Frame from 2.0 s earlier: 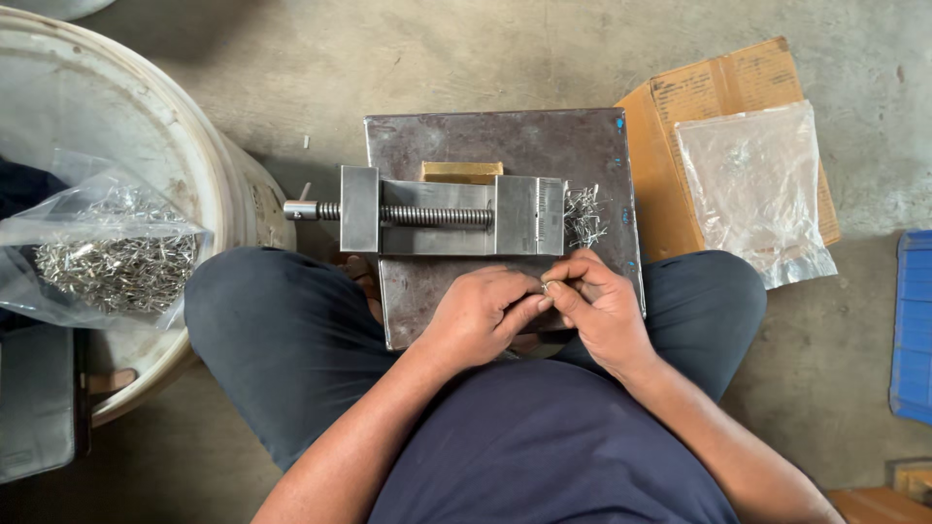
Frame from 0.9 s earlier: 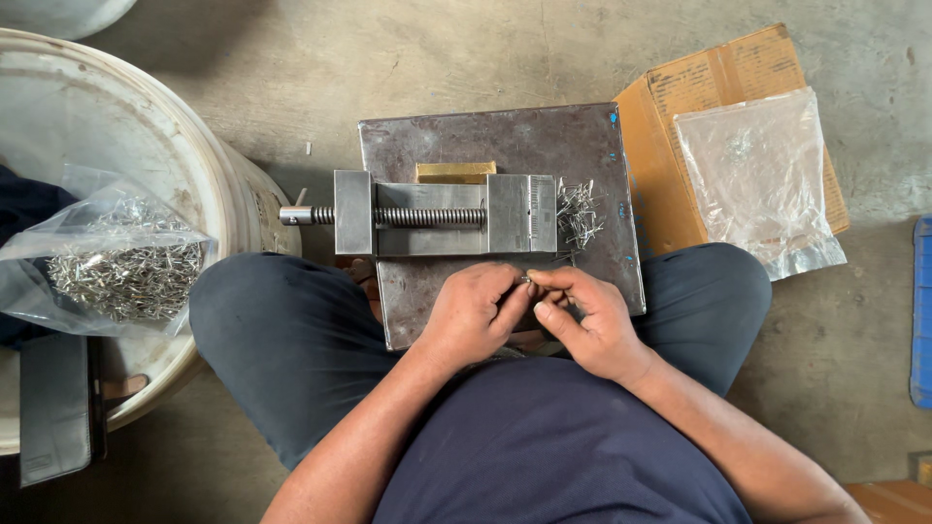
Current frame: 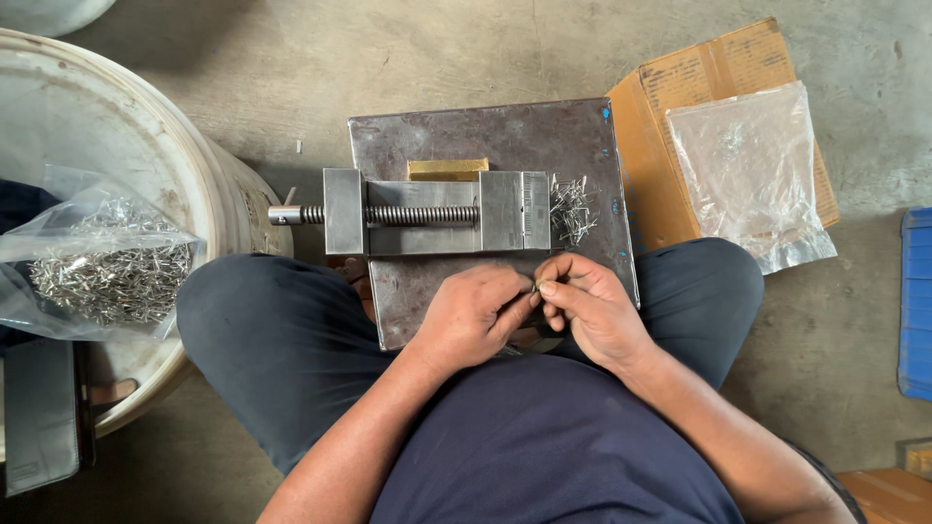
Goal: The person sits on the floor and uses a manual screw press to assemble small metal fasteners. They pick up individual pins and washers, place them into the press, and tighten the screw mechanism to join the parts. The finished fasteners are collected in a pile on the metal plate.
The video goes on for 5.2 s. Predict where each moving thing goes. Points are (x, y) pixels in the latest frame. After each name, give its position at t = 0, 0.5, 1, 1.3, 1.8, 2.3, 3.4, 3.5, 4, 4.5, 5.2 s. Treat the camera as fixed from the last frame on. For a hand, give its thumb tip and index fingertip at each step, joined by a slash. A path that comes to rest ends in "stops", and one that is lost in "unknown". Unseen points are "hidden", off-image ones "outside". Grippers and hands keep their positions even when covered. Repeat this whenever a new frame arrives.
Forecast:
small metal pin: (536, 288) (534, 284) (541, 246) (526, 236) (522, 232) hidden hidden hidden hidden hidden hidden
small metal pin: hidden hidden hidden hidden hidden hidden hidden hidden (565, 260) (543, 284) (538, 244)
left hand: (535, 299)/(524, 297) (530, 297)/(515, 298) (519, 287)/(512, 293) (523, 292)/(511, 294) (523, 293)/(513, 294) (526, 302)/(511, 299) (525, 300)/(522, 258) (522, 296)/(520, 261) (525, 296)/(524, 270) (530, 298)/(533, 272) (526, 297)/(526, 261)
right hand: (550, 285)/(547, 286) (546, 295)/(537, 275) (554, 247)/(558, 239) (540, 236)/(543, 227) (541, 242)/(539, 224) (531, 297)/(531, 285) (560, 237)/(561, 221) (580, 236)/(582, 223) (571, 266)/(575, 257) (558, 285)/(555, 284) (553, 246)/(560, 239)

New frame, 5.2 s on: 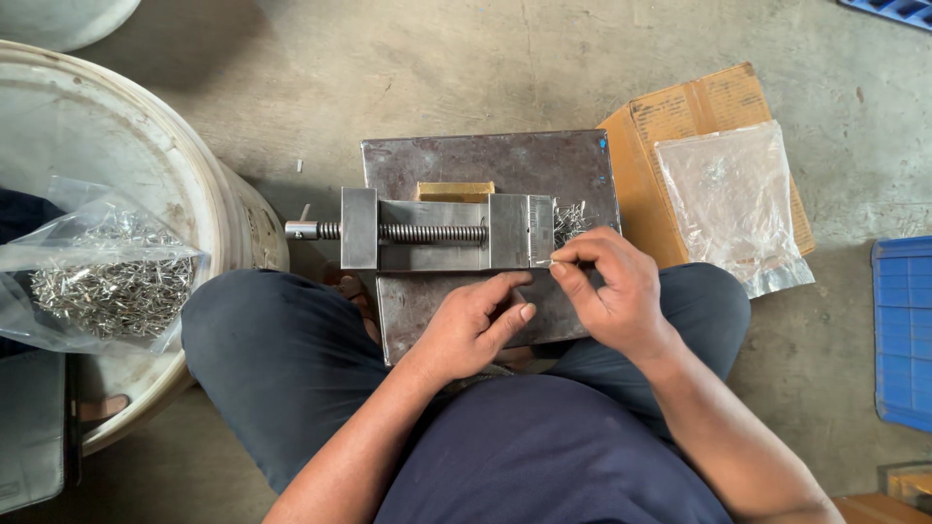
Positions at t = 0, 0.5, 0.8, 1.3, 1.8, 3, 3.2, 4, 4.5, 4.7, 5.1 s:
small metal pin: hidden hidden hidden (559, 278) (550, 293) (533, 264) (529, 263) hidden hidden hidden hidden
left hand: (531, 312)/(530, 278) (531, 318)/(529, 280) (528, 315)/(527, 282) (531, 315)/(524, 303) (531, 318)/(530, 291) (532, 320)/(529, 279) (533, 324)/(531, 280) (534, 321)/(529, 299) stops
right hand: (557, 263)/(563, 257) (542, 261)/(544, 250) (579, 257)/(580, 246) (565, 285)/(565, 278) (563, 296)/(564, 291) (545, 265)/(548, 256) (540, 263)/(542, 255) (577, 288)/(577, 278) (570, 280)/(568, 269) (570, 286)/(569, 279) (584, 286)/(581, 271)

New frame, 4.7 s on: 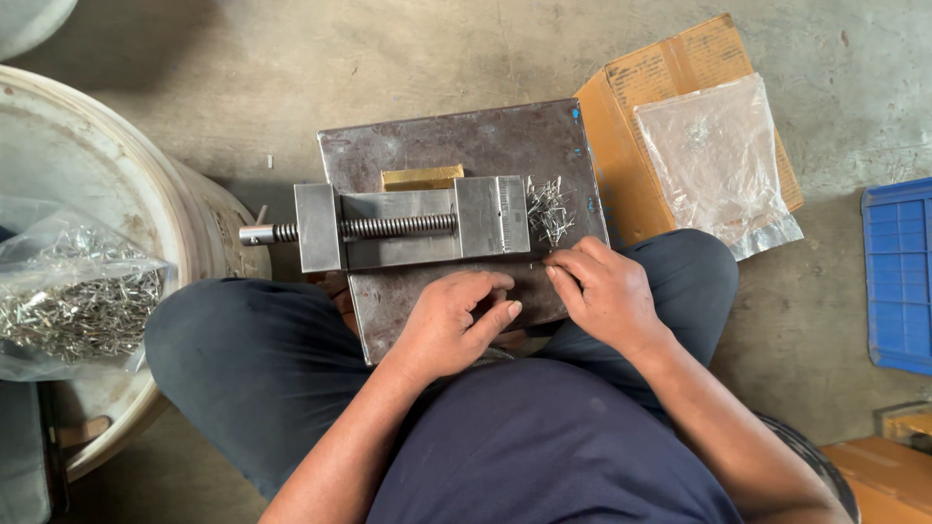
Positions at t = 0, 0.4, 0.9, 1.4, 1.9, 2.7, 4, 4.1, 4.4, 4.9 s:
small metal pin: hidden (548, 254) (547, 254) (533, 269) (528, 272) (515, 294) (506, 248) (505, 249) hidden hidden
left hand: (516, 309)/(510, 286) (515, 308)/(508, 285) (515, 310)/(509, 287) (514, 306)/(508, 283) (515, 308)/(511, 284) (513, 307)/(504, 303) (513, 316)/(512, 265) (514, 314)/(512, 264) (512, 314)/(509, 266) (514, 314)/(511, 281)
right hand: (552, 268)/(551, 261) (567, 266)/(564, 251) (550, 259)/(555, 242) (543, 275)/(544, 265) (535, 279)/(538, 268) (525, 296)/(522, 277) (518, 249)/(520, 240) (515, 251)/(516, 239) (545, 246)/(546, 230) (552, 266)/(556, 247)

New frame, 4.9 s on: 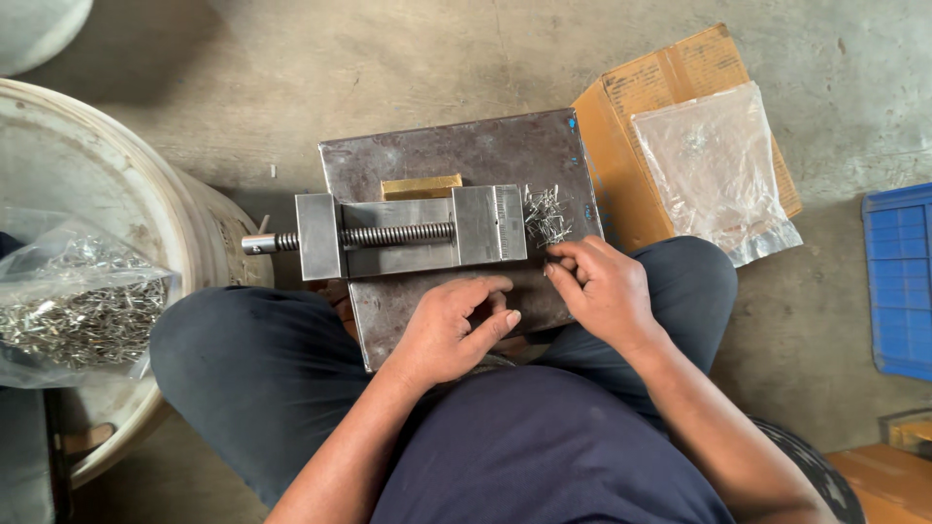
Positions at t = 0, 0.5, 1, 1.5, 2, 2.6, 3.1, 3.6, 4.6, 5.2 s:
steel screw vise: (405, 234) (405, 234) (405, 234) (405, 234) (405, 234) (405, 234) (405, 234) (405, 234) (425, 233) (414, 239)
small metal pin: (548, 259) (524, 294) (512, 306) (511, 285) (506, 265) (506, 260) hidden hidden hidden hidden
left hand: (514, 318)/(510, 286) (522, 324)/(517, 298) (518, 316)/(516, 302) (508, 307)/(501, 293) (515, 318)/(513, 270) (513, 316)/(512, 270) (493, 329)/(486, 309) (301, 290)/(314, 282) (302, 203)/(302, 223) (272, 193)/(264, 236)
right hand: (551, 270)/(555, 251) (533, 286)/(540, 280) (515, 305)/(524, 297) (519, 283)/(523, 276) (512, 266)/(518, 260) (511, 264)/(521, 252) (508, 272)/(537, 222) (508, 282)/(522, 169) (515, 271)/(523, 169) (501, 275)/(507, 181)

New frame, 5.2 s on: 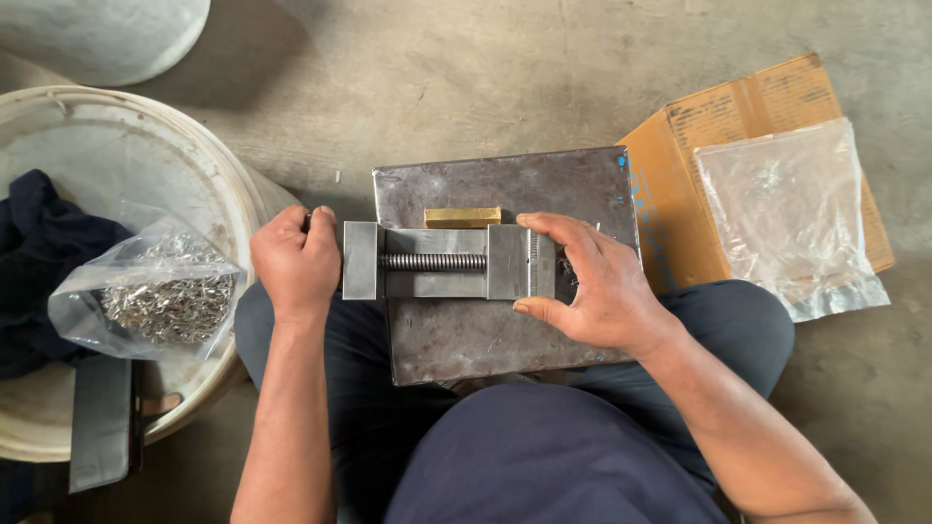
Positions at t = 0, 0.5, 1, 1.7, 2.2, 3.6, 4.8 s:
brass bar: (462, 217) (462, 217) (464, 216) (493, 169) (577, 203) (544, 250) (553, 280)
left hand: (323, 208)/(312, 245) (331, 209)/(316, 247) (337, 208)/(327, 245) (336, 250)/(298, 232) (512, 309)/(508, 214) (512, 313)/(505, 225) (510, 305)/(507, 215)
right hand: (518, 308)/(532, 220) (517, 312)/(524, 225) (447, 214)/(420, 192) (472, 174)/(461, 130) (609, 140)/(592, 192) (570, 234)/(564, 268) (574, 271)/(566, 303)

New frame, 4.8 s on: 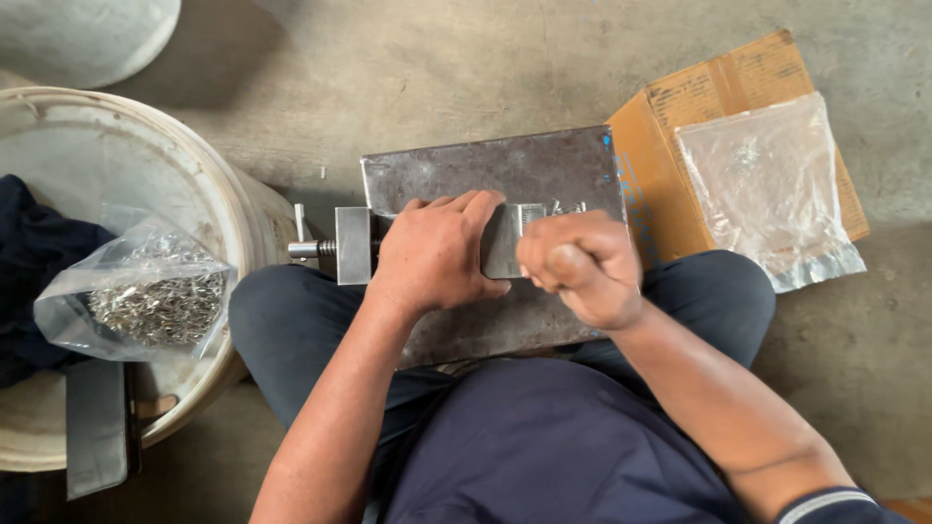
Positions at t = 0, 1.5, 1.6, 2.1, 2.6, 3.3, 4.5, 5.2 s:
steel screw vise: (437, 243) (437, 243) (437, 243) (449, 237) (441, 250) (434, 240) (414, 238) (414, 238)
brass bar: (542, 262) (486, 145) (457, 163) (436, 199) stops
small bunch of metal pins: hidden (513, 240) (513, 240) (513, 240) (513, 240) (513, 240) (498, 282) (497, 297)
left hand: (503, 292)/(493, 203) (436, 296)/(397, 231) (322, 228)/(288, 204) (339, 185)/(326, 170) (324, 159)/(310, 142) (276, 235)/(272, 207) (445, 243)/(528, 273) (449, 252)/(519, 274)
right hand: (559, 249)/(555, 283) (447, 143)/(461, 123) (439, 174)/(438, 152) (480, 259)/(463, 155) (496, 296)/(514, 179) (509, 282)/(537, 173) (501, 325)/(493, 236) (581, 295)/(576, 255)

